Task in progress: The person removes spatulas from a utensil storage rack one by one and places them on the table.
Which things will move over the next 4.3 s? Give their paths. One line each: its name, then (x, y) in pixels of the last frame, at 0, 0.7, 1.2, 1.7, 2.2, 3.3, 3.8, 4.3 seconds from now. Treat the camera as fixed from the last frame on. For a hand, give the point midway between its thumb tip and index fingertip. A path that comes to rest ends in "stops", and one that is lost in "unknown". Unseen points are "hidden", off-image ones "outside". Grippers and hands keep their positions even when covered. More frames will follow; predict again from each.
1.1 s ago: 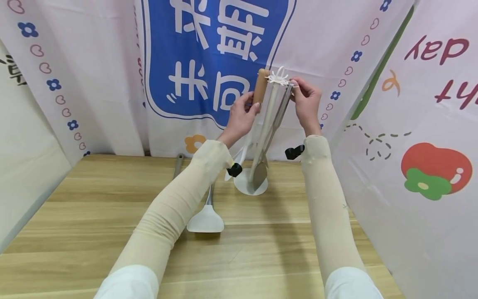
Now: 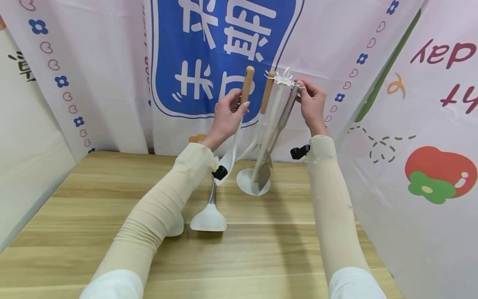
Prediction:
white spatula with wooden handle: (237, 131) (222, 136) (214, 137) (204, 138) (193, 140) (162, 150) (154, 157) (146, 164)
left hand: (241, 97) (227, 102) (217, 103) (207, 103) (193, 104) (160, 111) (152, 117) (145, 125)

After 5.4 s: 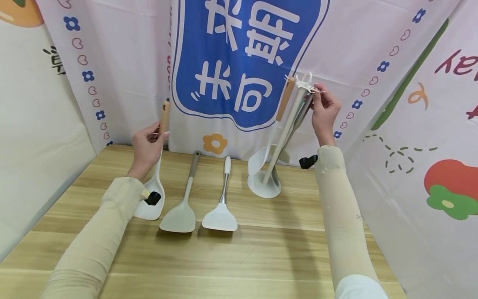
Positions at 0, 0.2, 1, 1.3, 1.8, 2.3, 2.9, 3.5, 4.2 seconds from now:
white spatula with wooden handle: (158, 164) (157, 167) (155, 174) (155, 178) (156, 179) (155, 181) (155, 185) stops
left hand: (159, 126) (158, 128) (159, 142) (159, 146) (159, 151) (157, 159) (157, 167) stops

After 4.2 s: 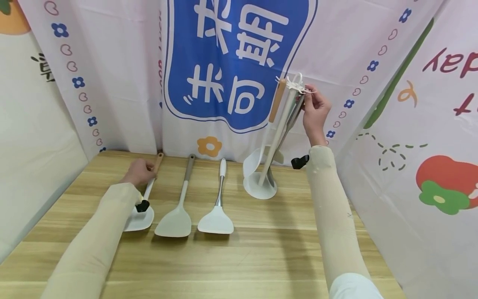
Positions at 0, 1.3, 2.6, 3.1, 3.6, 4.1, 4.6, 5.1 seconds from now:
white spoon-shaped spatula with wooden handle: (267, 134) (267, 134) (265, 140) (258, 139) (254, 137) (249, 138) (241, 142) (236, 147)
left hand: (151, 171) (232, 130) (267, 114) (262, 110) (256, 107) (251, 109) (244, 112) (238, 117)

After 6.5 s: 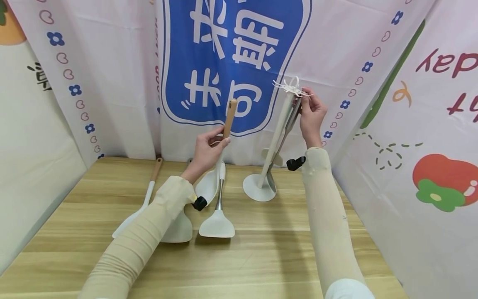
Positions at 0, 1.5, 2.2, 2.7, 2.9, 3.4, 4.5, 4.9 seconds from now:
white spoon-shaped spatula with wooden handle: (220, 159) (189, 157) (170, 156) (156, 160) (153, 160) (147, 163) (135, 161) (127, 162)
left hand: (222, 132) (185, 127) (165, 127) (151, 130) (147, 131) (140, 134) (127, 129) (119, 130)

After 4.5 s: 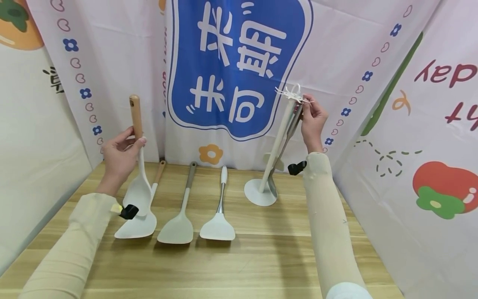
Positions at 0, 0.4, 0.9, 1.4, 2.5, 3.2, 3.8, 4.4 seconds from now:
white spoon-shaped spatula with wooden handle: (141, 162) (133, 162) (124, 165) (118, 169) (114, 177) (116, 182) (115, 194) (111, 201)
left hand: (135, 131) (126, 131) (118, 135) (112, 138) (111, 144) (116, 147) (119, 158) (120, 168)

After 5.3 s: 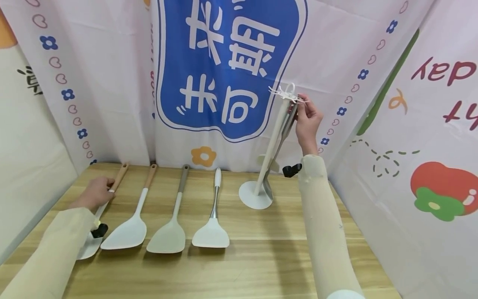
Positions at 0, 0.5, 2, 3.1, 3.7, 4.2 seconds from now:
left hand: (109, 189) (109, 190) (151, 152) (265, 93) (270, 95) (269, 94)
right hand: (292, 97) (292, 97) (294, 99) (285, 120) stops

